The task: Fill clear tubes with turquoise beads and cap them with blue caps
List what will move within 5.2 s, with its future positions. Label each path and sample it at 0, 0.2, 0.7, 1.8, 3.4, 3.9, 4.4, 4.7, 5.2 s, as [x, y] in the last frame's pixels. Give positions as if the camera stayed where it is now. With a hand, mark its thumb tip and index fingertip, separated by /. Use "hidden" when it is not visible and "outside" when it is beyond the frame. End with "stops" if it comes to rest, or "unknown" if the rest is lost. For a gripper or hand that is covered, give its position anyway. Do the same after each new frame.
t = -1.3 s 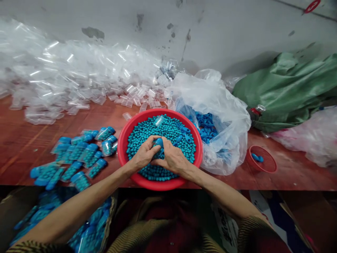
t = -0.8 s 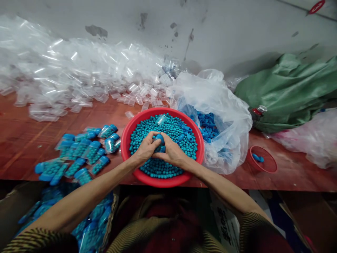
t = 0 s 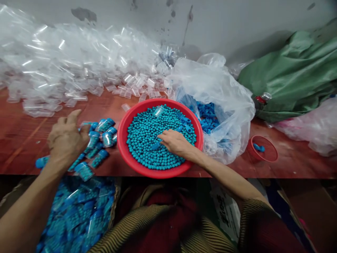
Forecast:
clear plastic tube: [159, 111] [159, 111] [160, 111] [164, 135] [171, 138] [178, 128] [171, 132] [167, 137] [157, 135]
blue tube cap: [156, 146] [155, 147] [168, 140] [176, 129] [172, 134] [172, 124] [167, 125] [166, 131] [159, 128]
left hand: [92, 124]/[88, 111] [129, 118]/[128, 112] [161, 117]/[157, 111] [168, 131]/[166, 133] [174, 136]/[171, 129] unknown
right hand: [161, 143]/[159, 141] [156, 148]/[158, 148] [167, 142]/[168, 142] [178, 131]/[176, 126] [175, 136]/[172, 139] [174, 125]/[172, 125] [159, 140]/[163, 130] [157, 149]/[162, 127] [164, 144]/[170, 119]

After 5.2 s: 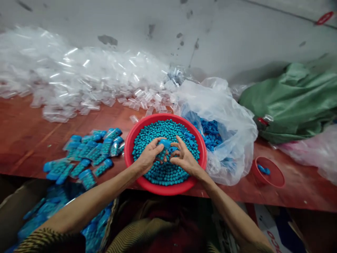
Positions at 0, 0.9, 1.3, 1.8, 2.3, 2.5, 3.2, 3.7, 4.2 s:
clear plastic tube: [163, 150] [113, 138] hidden hidden hidden hidden hidden hidden hidden
blue tube cap: [165, 143] [117, 135] hidden hidden hidden hidden hidden hidden hidden
bunch of capped bead-filled tubes: [85, 156] [92, 157] [93, 163] [64, 197] [56, 227] stops
left hand: [167, 145]/[167, 142] [115, 130]/[114, 123] [111, 143]/[113, 137] [69, 183]/[73, 172] [49, 158]/[45, 148] [65, 158]/[66, 150] [48, 183]/[55, 178] [110, 160]/[108, 149] [136, 151]/[130, 136]
right hand: [168, 159]/[175, 135] [119, 151]/[113, 140] [115, 153]/[111, 146] [88, 176]/[76, 173] [121, 162]/[117, 158] [105, 172]/[96, 164] [70, 167]/[70, 169] [140, 124]/[137, 119] [173, 174]/[165, 167]

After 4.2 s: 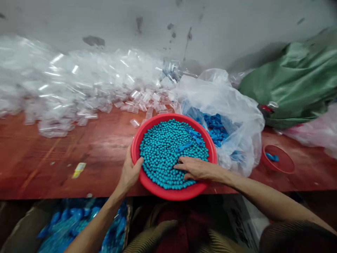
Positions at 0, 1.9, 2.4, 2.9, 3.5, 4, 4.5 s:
red basin of turquoise beads: [174, 156] [170, 143] stops
handful of empty clear tubes: hidden [145, 104] [151, 106] [160, 108] [162, 137] stops
left hand: [142, 156]/[134, 141] [129, 100]/[125, 99] unknown

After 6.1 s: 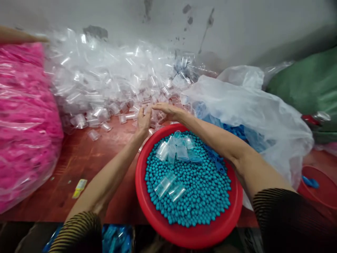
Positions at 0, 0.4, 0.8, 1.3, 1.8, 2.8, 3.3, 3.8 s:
small handful of empty clear tubes: [154, 119] [165, 132] [165, 146] stops
left hand: [151, 108]/[149, 105] [173, 143]/[171, 130] [166, 166]/[167, 152] [160, 173]/[166, 157] [118, 164]/[107, 155] [110, 124]/[92, 121] [137, 157]/[128, 146] [168, 186]/[163, 170]
right hand: [150, 106]/[151, 107] [172, 140]/[166, 127] [183, 176]/[176, 164] [169, 183]/[163, 181] [178, 188]/[168, 186] [177, 171]/[172, 168] [185, 188]/[175, 185] [180, 183]/[180, 184]

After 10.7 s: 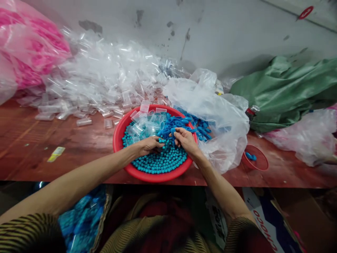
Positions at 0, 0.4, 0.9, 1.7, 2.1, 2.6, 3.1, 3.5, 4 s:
clear plastic tube: [157, 145] [153, 148] [156, 148] [157, 148] [159, 148] [158, 150] [155, 149] [157, 148] [158, 152]
blue tube cap: [173, 134] [164, 137] [159, 141] [160, 141] [161, 140] [161, 143] [156, 142] stops
left hand: [165, 146]/[164, 144] [160, 146]/[156, 143] [159, 144]/[155, 143] [161, 148]/[160, 138] [162, 148]/[162, 138] [163, 150]/[162, 137] [159, 145]/[158, 139] [160, 147]/[159, 136] [163, 147]/[161, 142]
right hand: [172, 133]/[171, 131] [164, 139]/[159, 135] [162, 142]/[159, 140] [164, 145]/[159, 138] [167, 146]/[161, 144] [164, 146]/[162, 146] [163, 148]/[157, 143] [157, 152]/[155, 136] [149, 161]/[156, 139]

